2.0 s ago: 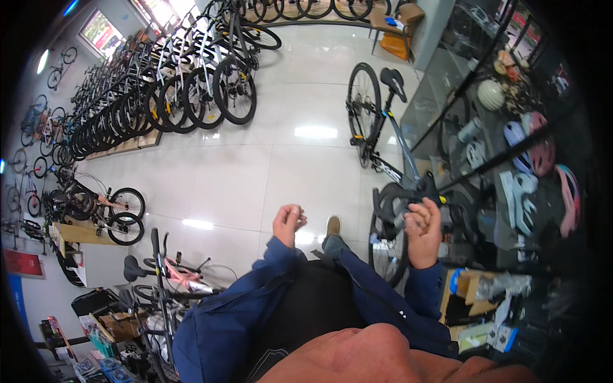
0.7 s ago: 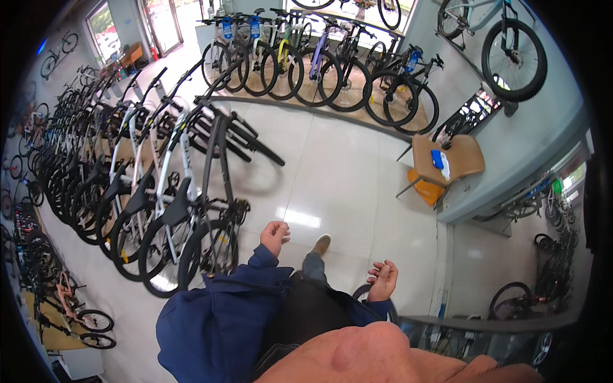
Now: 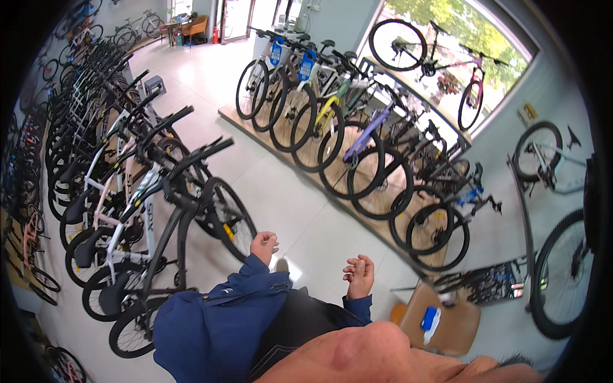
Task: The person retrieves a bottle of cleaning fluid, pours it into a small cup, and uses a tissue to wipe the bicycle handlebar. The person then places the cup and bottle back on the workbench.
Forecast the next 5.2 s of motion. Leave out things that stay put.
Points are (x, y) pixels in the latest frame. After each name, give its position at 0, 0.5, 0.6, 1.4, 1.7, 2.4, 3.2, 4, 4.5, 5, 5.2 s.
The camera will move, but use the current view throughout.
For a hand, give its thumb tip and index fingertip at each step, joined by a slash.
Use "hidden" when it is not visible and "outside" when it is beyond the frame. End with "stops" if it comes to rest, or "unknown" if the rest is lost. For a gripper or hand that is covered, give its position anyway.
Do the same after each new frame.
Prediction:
left hand: (274, 236)/(274, 235) (297, 140)/(295, 140) (287, 126)/(284, 126) (194, 81)/(192, 82) (193, 67)/(191, 69) (172, 50)/(171, 51) (169, 35)/(170, 36) (175, 25)/(176, 26) (176, 24)/(176, 25) (182, 22)/(182, 23) (189, 21)/(190, 22)
right hand: (362, 260)/(359, 257) (354, 160)/(351, 162) (347, 145)/(344, 146) (247, 66)/(245, 68) (236, 62)/(235, 65) (206, 36)/(206, 38) (197, 25)/(196, 27) (195, 23)/(194, 25) (193, 21)/(193, 22) stops

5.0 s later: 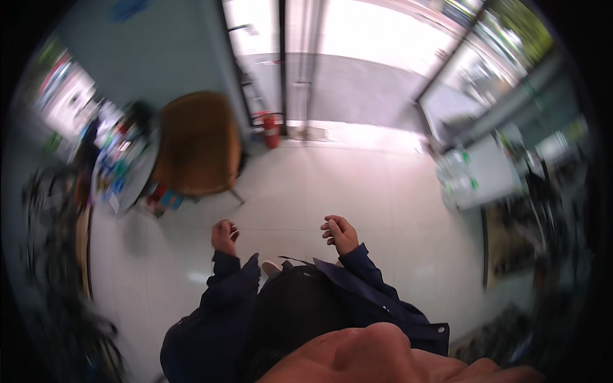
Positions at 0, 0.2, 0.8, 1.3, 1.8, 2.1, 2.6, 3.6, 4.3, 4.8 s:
white toilet paper roll: hidden hidden (522, 170) (522, 170) (522, 170) (522, 170) (522, 170) (526, 192) (532, 187) (516, 167)
left hand: (223, 222)/(225, 221) (263, 199)/(265, 198) (381, 208)/(380, 207) (447, 187)/(444, 185) (490, 192)/(487, 190) (498, 187)/(495, 185) (519, 174)/(519, 166) (528, 183)/(527, 187) (534, 183)/(527, 184) (513, 173)/(510, 160)
right hand: (331, 221)/(326, 219) (365, 242)/(361, 238) (438, 262)/(433, 258) (483, 248)/(479, 245) (502, 255)/(498, 253) (521, 245)/(518, 243) (530, 227)/(527, 226) (530, 196)/(527, 195) (535, 197)/(535, 192) (526, 202)/(522, 204)

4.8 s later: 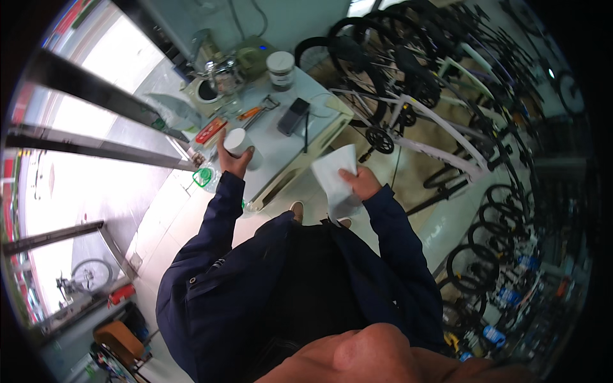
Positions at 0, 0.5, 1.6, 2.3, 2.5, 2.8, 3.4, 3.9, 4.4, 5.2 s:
white toilet paper roll: (237, 144) (268, 148) hidden hidden hidden hidden hidden hidden hidden hidden
white tissue piece: (335, 177) (418, 211) (506, 256) (536, 210) (541, 191) (545, 178) (546, 162) (548, 176) (552, 207) (555, 229)
white tissue piece: hidden hidden hidden hidden hidden hidden (547, 196) (550, 209) (547, 234) (552, 255)
left hand: (252, 149)/(225, 130) (360, 190)/(358, 157) (506, 245)/(507, 247) (537, 206)/(535, 204) (541, 188)/(537, 188) (546, 174)/(542, 175) (547, 162)/(545, 162) (550, 177)/(548, 177) (553, 207)/(552, 208) (556, 228)/(555, 229)
right hand: (336, 174)/(335, 175) (420, 215)/(417, 209) (509, 257)/(510, 256) (541, 211)/(539, 209) (545, 195)/(544, 192) (548, 185)/(547, 183) (548, 198)/(547, 198) (551, 210)/(549, 209) (548, 235)/(546, 236) (552, 256)/(552, 256)

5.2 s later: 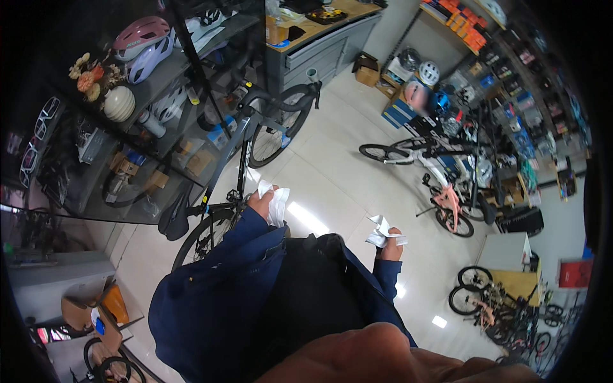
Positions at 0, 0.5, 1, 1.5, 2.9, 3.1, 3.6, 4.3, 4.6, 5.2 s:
white tissue piece: (275, 202) (327, 145) (340, 91) (326, 81) (271, 163) (251, 142) (241, 119) (257, 119) stops
white tissue piece: (385, 233) (401, 126) (357, 74) (323, 35) hidden hidden hidden hidden hidden hidden
gray road bicycle: (233, 153) (233, 153) (233, 153) (233, 153) (233, 153) (233, 153) (244, 140) (261, 136) stops
left hand: (271, 192)/(276, 187) (320, 139)/(321, 138) (340, 86)/(338, 88) (323, 76)/(322, 80) (265, 159)/(261, 161) (250, 134)/(241, 138) (249, 120)/(239, 113) (268, 120)/(255, 116) stops
right hand: (390, 231)/(390, 230) (406, 120)/(401, 119) (355, 67)/(352, 69) (323, 31)/(322, 31) (325, 119)/(311, 107) (320, 122)/(310, 108) (307, 124)/(319, 105) (330, 107)/(342, 95) (335, 107)/(344, 96) (328, 124)/(348, 110)

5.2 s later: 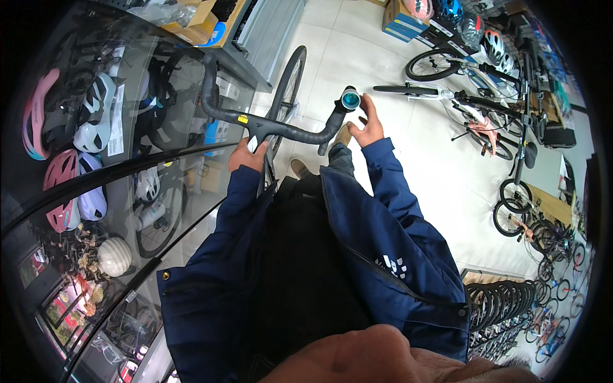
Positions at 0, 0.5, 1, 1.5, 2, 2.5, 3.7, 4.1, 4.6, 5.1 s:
white tissue piece: (253, 145) (254, 144) (256, 144) (254, 144) (255, 144) (250, 142) (292, 121) stops
left hand: (265, 143)/(250, 139) (267, 143)/(250, 138) (268, 143)/(252, 138) (268, 143)/(251, 138) (267, 143)/(251, 139) (265, 139)/(250, 133) (289, 123)/(288, 110) stops
right hand: (345, 123)/(365, 92) (329, 122)/(346, 100) stops

